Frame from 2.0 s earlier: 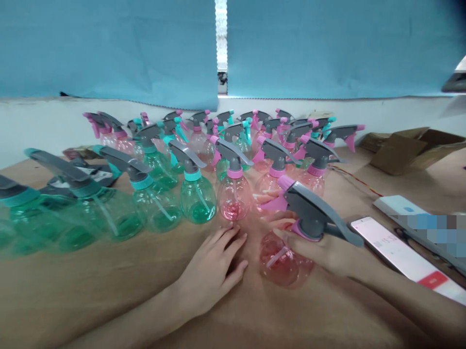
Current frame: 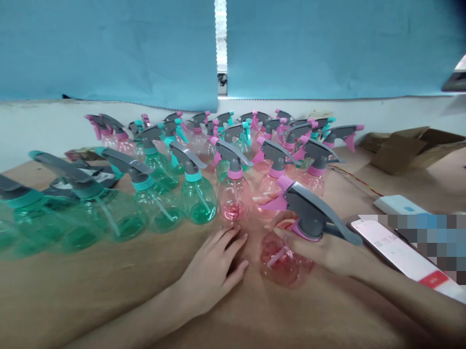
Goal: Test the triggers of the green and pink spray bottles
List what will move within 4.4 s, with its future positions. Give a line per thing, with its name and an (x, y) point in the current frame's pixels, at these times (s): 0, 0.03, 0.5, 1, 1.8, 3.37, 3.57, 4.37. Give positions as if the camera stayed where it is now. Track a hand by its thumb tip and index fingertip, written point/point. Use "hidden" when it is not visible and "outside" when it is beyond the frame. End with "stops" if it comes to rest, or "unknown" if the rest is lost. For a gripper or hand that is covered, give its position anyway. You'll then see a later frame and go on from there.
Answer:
pink spray bottle: (293, 244) (293, 244) (295, 245) (293, 244) hidden (340, 180) stops
left hand: (246, 263)/(248, 238) (246, 263)/(248, 237) (246, 262)/(248, 238) (246, 262)/(248, 238) (245, 259)/(247, 237) (307, 262)/(312, 243) stops
right hand: (276, 233)/(278, 236) (276, 232)/(279, 236) (280, 233)/(286, 234) (273, 228)/(270, 231) unknown

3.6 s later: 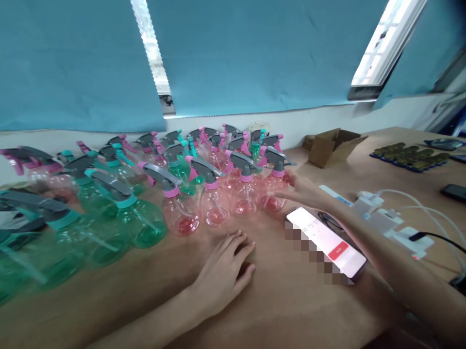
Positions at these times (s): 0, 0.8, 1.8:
left hand: (251, 267)/(256, 247) (251, 269)/(256, 247) (225, 287)/(233, 264)
right hand: (273, 192)/(276, 178) (289, 221)/(302, 204) (242, 261)/(241, 245)

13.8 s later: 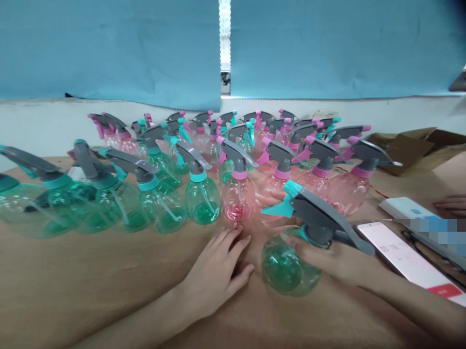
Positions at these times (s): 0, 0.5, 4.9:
green spray bottle: (299, 252) (299, 252) (302, 261)
right hand: (282, 237)/(269, 229) (283, 238)/(269, 234) (282, 237)/(284, 255)

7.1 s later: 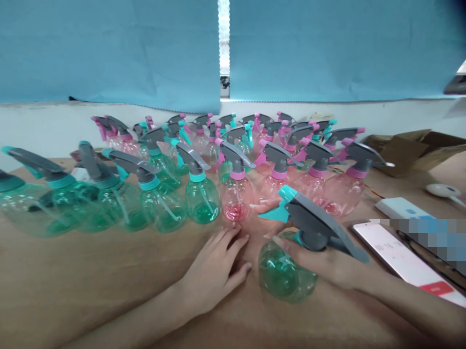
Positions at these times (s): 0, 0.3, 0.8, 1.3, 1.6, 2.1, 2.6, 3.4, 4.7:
green spray bottle: (295, 258) (296, 257) (304, 264) (290, 272) (206, 323) hidden outside outside hidden
green spray bottle: (29, 206) (29, 206) (29, 206) (29, 206) (29, 206) (29, 206) (26, 217) (51, 218) (181, 272)
left hand: (247, 265)/(249, 239) (246, 265)/(249, 239) (247, 264)/(249, 239) (251, 286)/(257, 247) (238, 328)/(229, 256) outside/(33, 321) outside outside (167, 322)/(163, 253)
right hand: (276, 236)/(269, 237) (279, 239)/(272, 244) (285, 244)/(278, 244) (271, 240)/(269, 235) (211, 264)/(204, 235) outside outside outside outside/(118, 254)

